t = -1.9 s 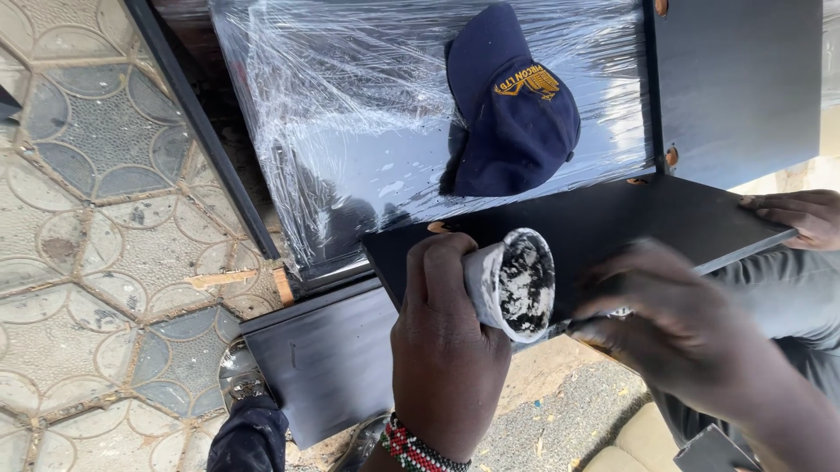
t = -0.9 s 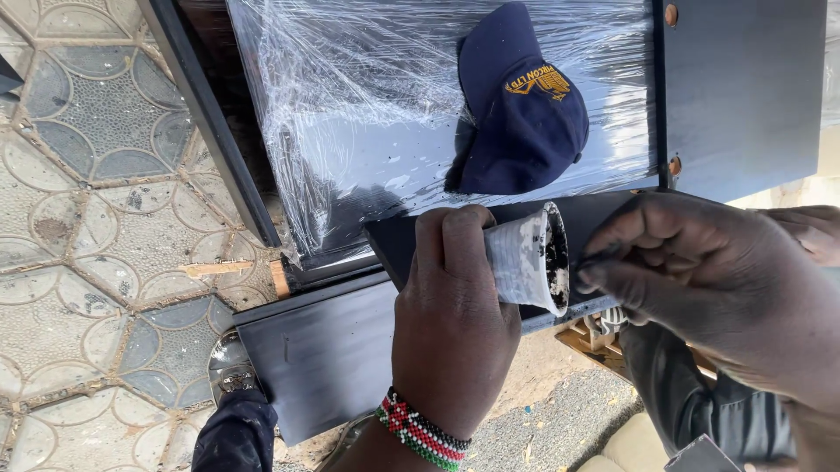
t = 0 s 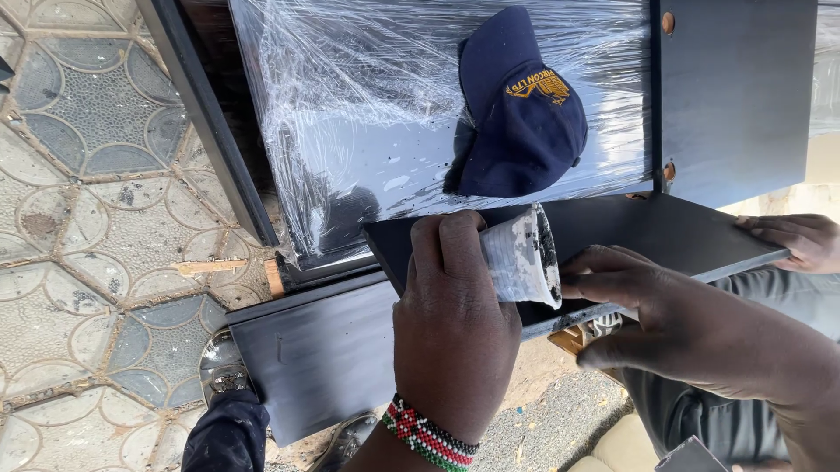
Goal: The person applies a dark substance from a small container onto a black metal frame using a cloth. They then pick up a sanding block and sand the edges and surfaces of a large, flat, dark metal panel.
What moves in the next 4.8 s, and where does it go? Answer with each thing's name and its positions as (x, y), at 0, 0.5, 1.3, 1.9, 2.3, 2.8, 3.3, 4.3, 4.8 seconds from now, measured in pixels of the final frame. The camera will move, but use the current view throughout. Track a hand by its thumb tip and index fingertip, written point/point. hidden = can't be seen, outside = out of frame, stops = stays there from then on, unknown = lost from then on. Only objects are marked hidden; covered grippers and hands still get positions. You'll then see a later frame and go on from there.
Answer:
small white plastic cup of dark filler: (521, 257) (518, 260) (521, 263) (523, 265) (523, 266) (522, 249) (334, 190) (326, 206) (326, 206)
black door panel with hinge holes: (584, 241) (584, 241) (584, 241) (584, 241) (584, 241) (584, 241) (547, 226) (537, 223) (537, 223)
left hand: (483, 302)/(480, 229) (484, 312)/(474, 230) (482, 308)/(477, 230) (483, 312)/(479, 232) (485, 315)/(479, 234) (487, 291)/(475, 218) (346, 206)/(316, 168) (306, 275)/(301, 245) (286, 451)/(296, 400)
right hand: (582, 357)/(549, 294) (559, 336)/(550, 313) (548, 334)/(549, 318) (555, 339)/(557, 289) (557, 334)/(568, 324) (567, 327)/(593, 310) (504, 249)/(519, 258) (380, 319)/(379, 325) outside

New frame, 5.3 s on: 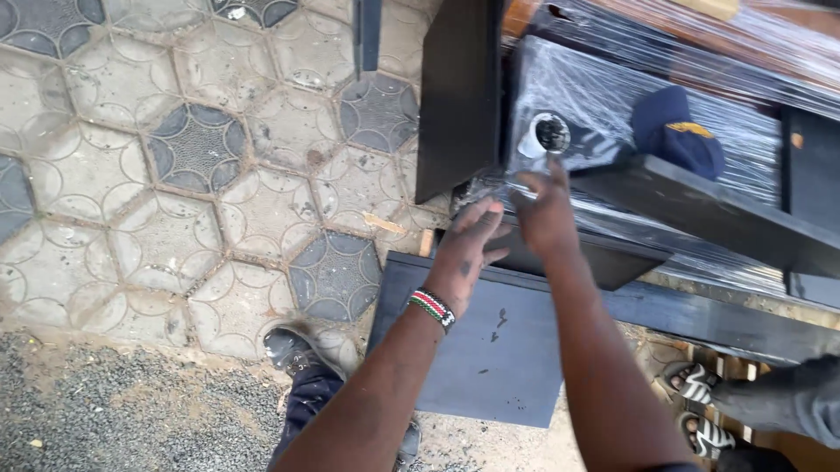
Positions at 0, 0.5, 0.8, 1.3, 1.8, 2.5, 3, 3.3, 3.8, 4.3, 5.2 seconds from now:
small white plastic cup of dark filler: (546, 135) (409, 166) (290, 154) (352, 163) (376, 163) hidden hidden hidden hidden hidden hidden
left hand: (500, 204)/(492, 199) (318, 191)/(328, 192) (285, 155)/(308, 160) (323, 176)/(331, 176) (293, 158)/(311, 178) outside outside outside outside outside outside
right hand: (514, 191)/(517, 175) (429, 189)/(424, 186) (304, 182)/(300, 177) (348, 181)/(368, 158) (372, 178)/(386, 154) outside outside outside outside outside outside

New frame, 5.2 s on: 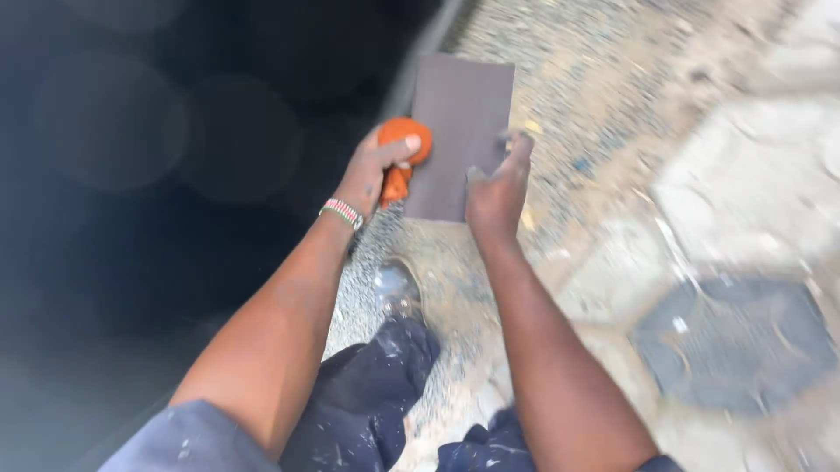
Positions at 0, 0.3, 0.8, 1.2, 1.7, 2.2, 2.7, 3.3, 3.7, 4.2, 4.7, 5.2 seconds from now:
orange tied cloth pad: (400, 155) (590, 382) outside outside outside outside outside outside stops
dark sandpaper sheet with purple back: (459, 135) (626, 358) outside outside outside outside outside outside outside hidden hidden outside
left hand: (425, 144)/(414, 131) (617, 428)/(567, 364) outside outside outside outside outside outside outside outside outside outside
right hand: (477, 171)/(505, 135) (636, 384)/(664, 379) outside outside outside outside outside outside outside unknown

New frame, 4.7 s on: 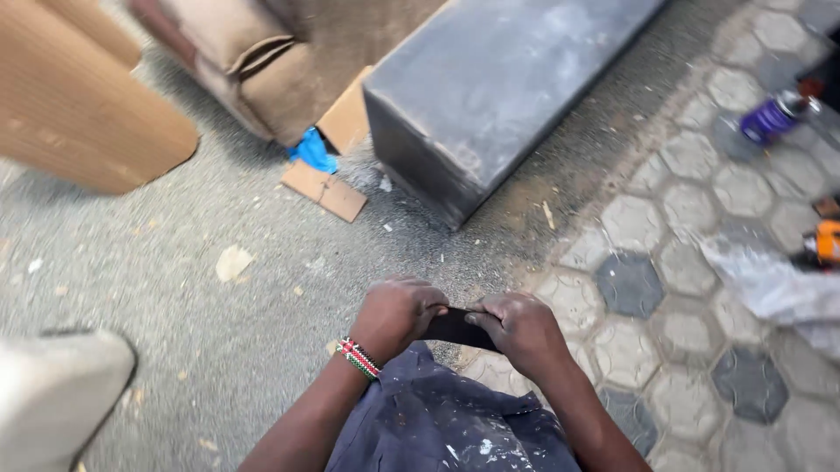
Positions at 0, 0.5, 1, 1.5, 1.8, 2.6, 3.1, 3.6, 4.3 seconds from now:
dark sandpaper sheet with purple back: (459, 328) (367, 280) (381, 238) (490, 319) (538, 422) outside outside outside outside
left hand: (441, 309)/(444, 307) (322, 277)/(323, 272) (370, 285)/(364, 283) (450, 331)/(436, 337) (471, 431)/(468, 418) outside outside outside outside
right hand: (474, 317)/(474, 310) (395, 249)/(395, 251) (365, 198)/(369, 171) (457, 323)/(443, 322) (489, 427)/(481, 412) outside outside outside outside

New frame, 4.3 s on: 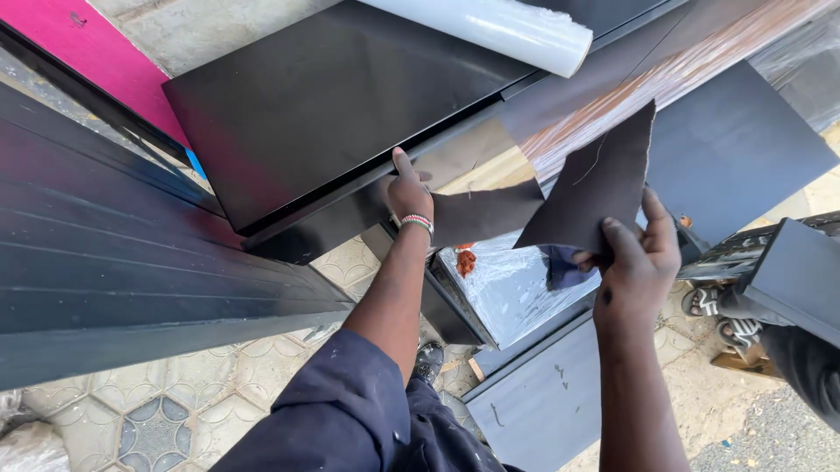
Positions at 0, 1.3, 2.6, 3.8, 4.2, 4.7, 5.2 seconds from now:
dark sandpaper sheet with purple back: (483, 214) (470, 290) outside outside outside outside outside
glossy black cabinet door: (374, 197) (373, 194) (373, 358) hidden hidden hidden hidden
left hand: (399, 150)/(434, 177) (418, 174)/(450, 198) outside outside outside outside outside
right hand: (611, 227)/(637, 194) (451, 246)/(472, 225) outside outside outside outside outside

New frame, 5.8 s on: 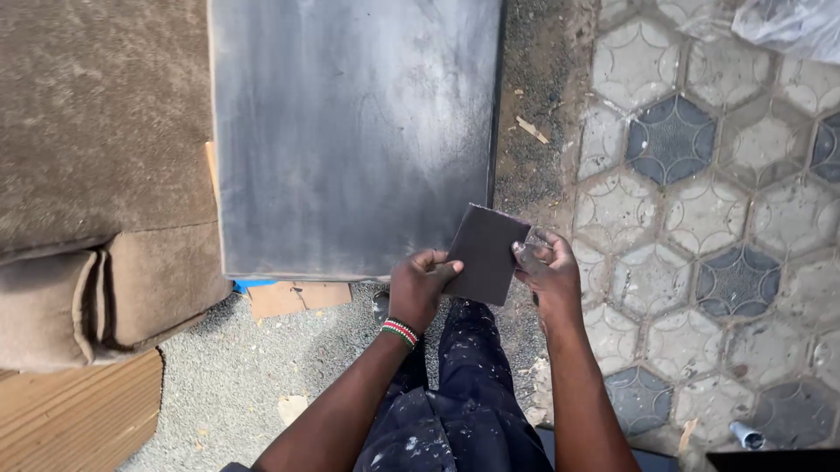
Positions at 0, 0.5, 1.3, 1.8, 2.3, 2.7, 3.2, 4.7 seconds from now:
dark sandpaper sheet with purple back: (487, 254) (496, 237) (479, 63) (492, 139) (491, 171) (486, 51) (490, 51) (511, 110)
left hand: (463, 264)/(457, 260) (463, 128)/(457, 99) stops
right hand: (512, 244)/(534, 232) (489, 218)/(529, 209) (494, 20)/(491, 19) (499, 88)/(482, 104) (502, 144)/(494, 144) (490, 22)/(507, 33) (497, 17)/(518, 22) (499, 128)/(489, 82)

